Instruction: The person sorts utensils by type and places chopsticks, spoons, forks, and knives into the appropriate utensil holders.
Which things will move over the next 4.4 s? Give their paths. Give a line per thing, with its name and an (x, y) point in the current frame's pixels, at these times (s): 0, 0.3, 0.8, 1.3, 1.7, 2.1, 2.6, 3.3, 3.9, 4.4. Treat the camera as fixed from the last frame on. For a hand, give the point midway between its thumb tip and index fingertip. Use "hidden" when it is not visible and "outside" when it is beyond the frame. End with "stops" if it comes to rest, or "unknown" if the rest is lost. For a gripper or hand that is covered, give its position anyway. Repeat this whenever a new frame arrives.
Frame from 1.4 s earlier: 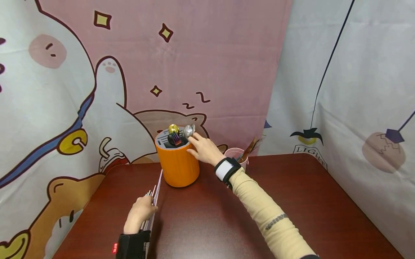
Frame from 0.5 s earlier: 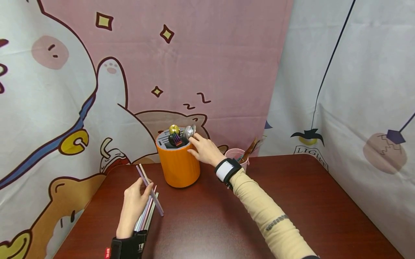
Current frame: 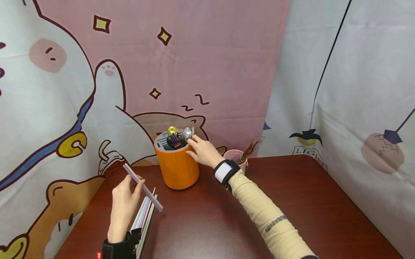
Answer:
lavender chopstick pair: (143, 188) (125, 155) (141, 140) (157, 134) (158, 136) stops
green chopstick pair: (147, 224) (147, 224) (147, 224) (147, 224) (147, 224) (147, 224) (147, 224) (147, 224) (153, 208) (160, 212)
left hand: (138, 181) (122, 152) (138, 136) (159, 138) (161, 144) (160, 145) (148, 165) (145, 215) (145, 221) (153, 223)

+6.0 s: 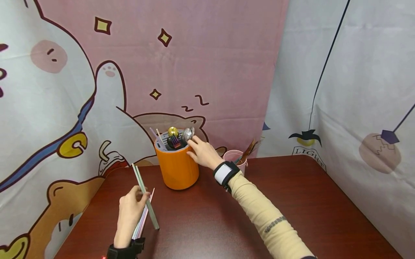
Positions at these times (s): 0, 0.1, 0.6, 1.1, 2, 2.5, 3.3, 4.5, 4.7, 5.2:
green chopstick pair: (146, 196) (147, 192) (150, 193) (149, 193) (139, 144) (154, 135) (160, 138) stops
pink chopstick pair: (144, 217) (144, 217) (144, 217) (144, 217) (144, 217) (144, 217) (144, 217) (144, 217) (144, 217) (147, 198)
left hand: (144, 194) (146, 191) (148, 190) (145, 189) (137, 140) (154, 136) (163, 147) (144, 202) (140, 210) (141, 212)

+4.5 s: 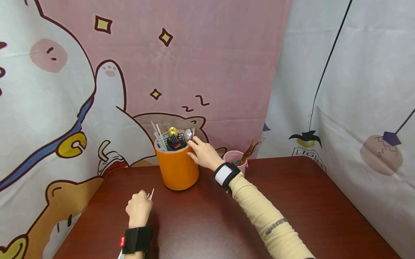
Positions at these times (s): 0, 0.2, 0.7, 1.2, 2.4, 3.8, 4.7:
pink chopstick pair: (151, 195) (151, 195) (149, 200) (156, 204) (159, 206) (152, 189) (152, 191)
left hand: (143, 203) (139, 211) (141, 213) (147, 216) (155, 219) (151, 187) (149, 187)

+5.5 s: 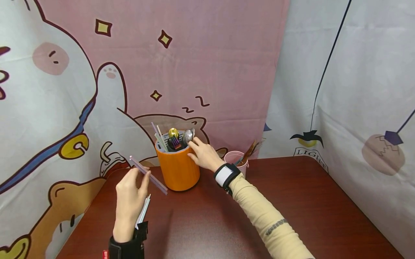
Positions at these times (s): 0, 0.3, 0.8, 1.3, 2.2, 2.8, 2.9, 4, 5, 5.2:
pink chopstick pair: (148, 175) (142, 159) (147, 148) (157, 141) (161, 140) stops
left hand: (145, 173) (141, 157) (146, 145) (155, 140) (165, 150) (165, 149) (163, 151) (136, 218) (144, 221) unknown

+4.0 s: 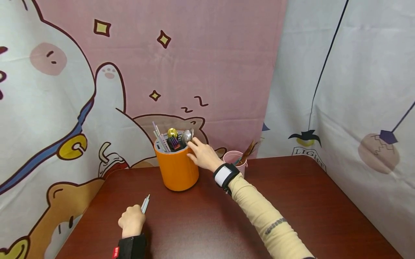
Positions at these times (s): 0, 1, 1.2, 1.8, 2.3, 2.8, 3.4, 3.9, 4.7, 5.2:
pale blue chopstick pair: (145, 206) (152, 206) (153, 206) (156, 207) (159, 207) (152, 196) (152, 190) (154, 196) (143, 164) (151, 149)

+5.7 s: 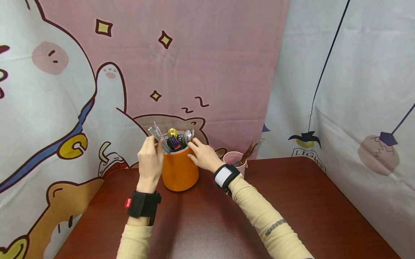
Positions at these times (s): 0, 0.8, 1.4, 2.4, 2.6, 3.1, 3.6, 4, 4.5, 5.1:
whitish chopstick pair: (143, 208) (143, 208) (143, 208) (143, 208) (143, 208) (141, 210) (144, 212) (144, 213) (145, 216) (132, 211)
left hand: (158, 139) (165, 150) (163, 150) (138, 207) (135, 219) (132, 224) (138, 226) (139, 229) (137, 228) (131, 210)

